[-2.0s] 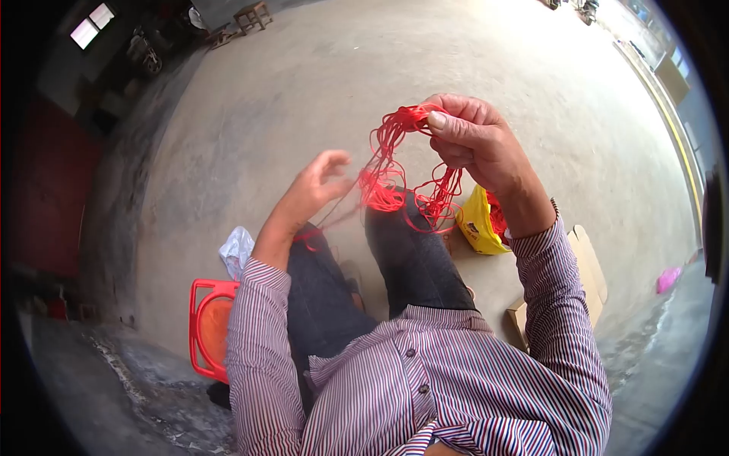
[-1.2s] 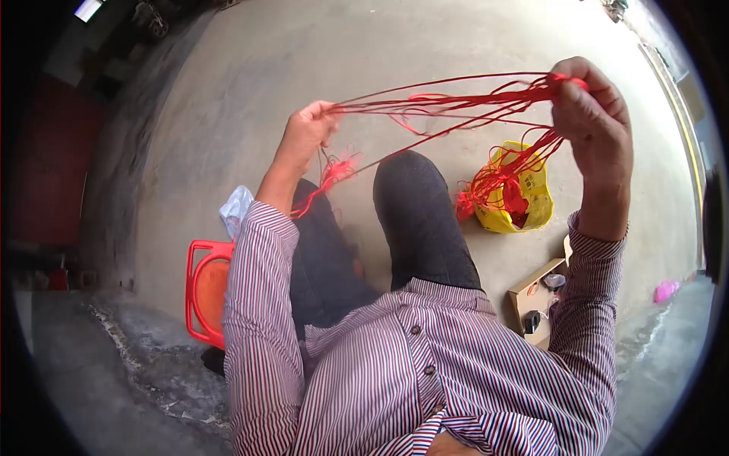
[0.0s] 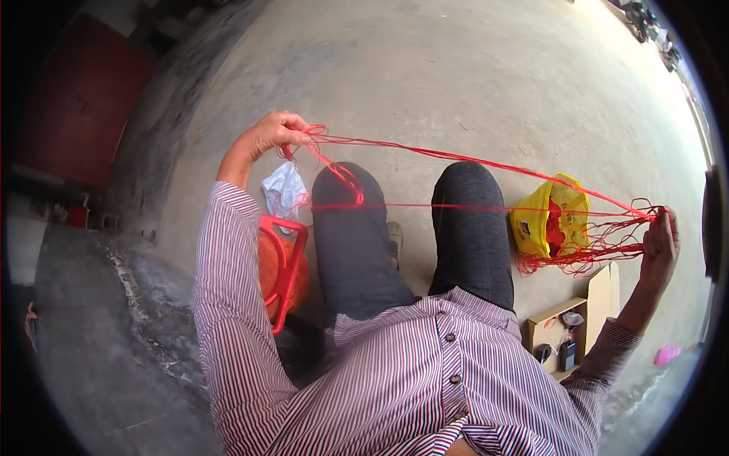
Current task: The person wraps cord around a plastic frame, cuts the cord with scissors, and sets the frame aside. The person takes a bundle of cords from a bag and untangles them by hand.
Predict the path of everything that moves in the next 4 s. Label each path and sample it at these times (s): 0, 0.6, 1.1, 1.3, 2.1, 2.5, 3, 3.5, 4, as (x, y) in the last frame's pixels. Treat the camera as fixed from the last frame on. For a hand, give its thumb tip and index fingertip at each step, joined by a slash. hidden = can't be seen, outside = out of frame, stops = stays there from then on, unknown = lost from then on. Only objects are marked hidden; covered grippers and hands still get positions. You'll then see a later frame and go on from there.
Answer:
tangled bundle of red cords: (478, 165) (365, 156) (434, 136) (439, 139) (510, 143) (485, 125) (512, 141) (463, 126) (480, 129)
left hand: (307, 139)/(306, 137) (325, 126)/(327, 124) (428, 114)/(439, 104) (429, 98)/(434, 88) (469, 148)/(471, 128) (445, 114)/(445, 120) (452, 124)/(446, 106) (469, 104)/(474, 104) (434, 106)/(436, 113)
right hand: (665, 216)/(661, 205) (556, 219)/(559, 215) (443, 127)/(443, 113) (464, 117)/(457, 123) (534, 93)/(511, 82) (544, 104)/(536, 98) (530, 96)/(508, 103) (516, 106)/(512, 85) (545, 106)/(541, 113)

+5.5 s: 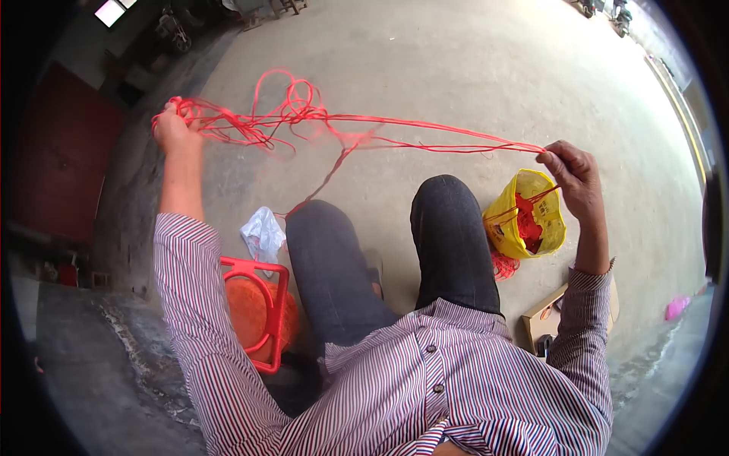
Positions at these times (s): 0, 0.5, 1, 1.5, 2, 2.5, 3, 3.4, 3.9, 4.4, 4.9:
tangled bundle of red cords: (302, 117) (272, 159) (339, 190) (485, 230) (545, 209) (548, 124) (479, 165) (507, 190) (495, 213) (484, 189) (459, 157)
left hand: (170, 101)/(176, 101) (132, 156)/(138, 156) (131, 187)/(137, 187) (184, 217)/(183, 221) (534, 202)/(532, 141) (424, 52)/(442, 68) (215, 86)/(225, 92) (236, 128)/(223, 108) (487, 161)/(484, 157) (440, 165)/(436, 168) (395, 115)/(401, 135)
right hand: (544, 155)/(544, 162) (619, 155)/(614, 160) (663, 181)/(659, 176) (664, 176)/(658, 171) (606, 147)/(597, 156) (597, 173)/(587, 178) (572, 212)/(565, 215) (537, 193)/(535, 201) (500, 168)/(492, 171) (542, 161)/(538, 171) (526, 177)/(527, 172)

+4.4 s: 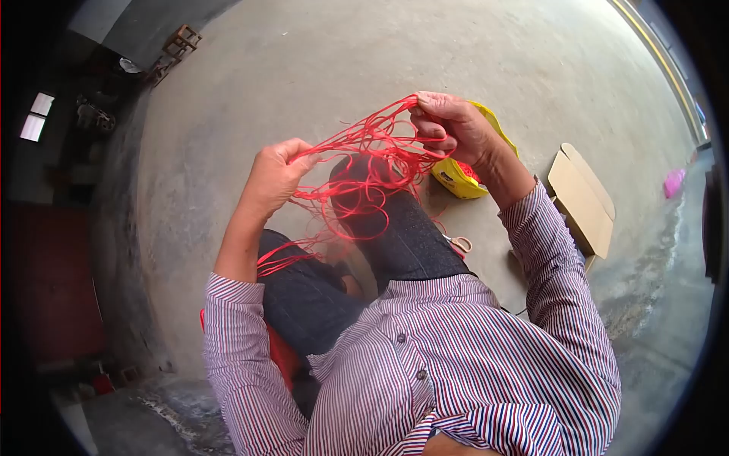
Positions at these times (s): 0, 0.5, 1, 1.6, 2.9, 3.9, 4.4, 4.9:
tangled bundle of red cords: (370, 160) (335, 136) (285, 149) (271, 150) (272, 189) (239, 245) (313, 237) (379, 162)
left hand: (317, 155)/(317, 159) (253, 130)/(270, 144) (178, 138)/(193, 156) (151, 168)/(162, 182) (130, 243)/(137, 240) (114, 295)/(119, 299) (187, 286)/(184, 279) (371, 153)/(377, 146)
right hand: (424, 98)/(425, 111) (426, 121)/(426, 115) (414, 159)/(414, 150) (446, 136)/(442, 138) (495, 88)/(494, 100) (385, 163)/(387, 160) (430, 102)/(426, 110) (387, 117)/(379, 119)

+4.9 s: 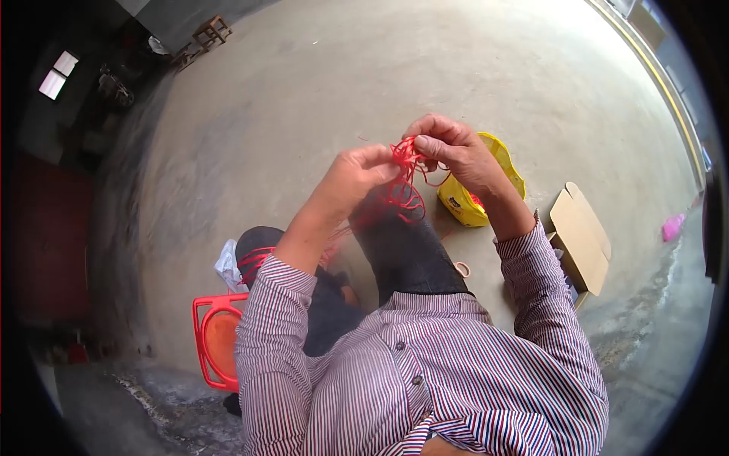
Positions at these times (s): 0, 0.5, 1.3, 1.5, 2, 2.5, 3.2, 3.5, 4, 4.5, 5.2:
tangled bundle of red cords: (404, 177) (380, 161) (358, 153) (358, 155) (333, 166) (392, 198) (314, 178) (266, 219) (232, 221) (240, 235) (258, 214)
left hand: (397, 168)/(403, 162) (380, 137)/(380, 139) (300, 116)/(296, 121) (328, 97)/(324, 101) (282, 76)/(282, 83) (358, 218)/(343, 186) (214, 180)/(220, 187) (190, 188)/(196, 195) (161, 192)/(165, 197) (157, 213)/(159, 217) (183, 210)/(187, 213)
right hand: (419, 137)/(410, 138) (399, 153)/(400, 138) (507, 120)/(497, 116) (458, 144)/(454, 137) (416, 157)/(414, 172) (616, 120)/(606, 120) (626, 197)/(621, 200) (567, 187)/(572, 190) (353, 198)/(355, 188) (397, 169)/(399, 147) (570, 127)/(563, 134)

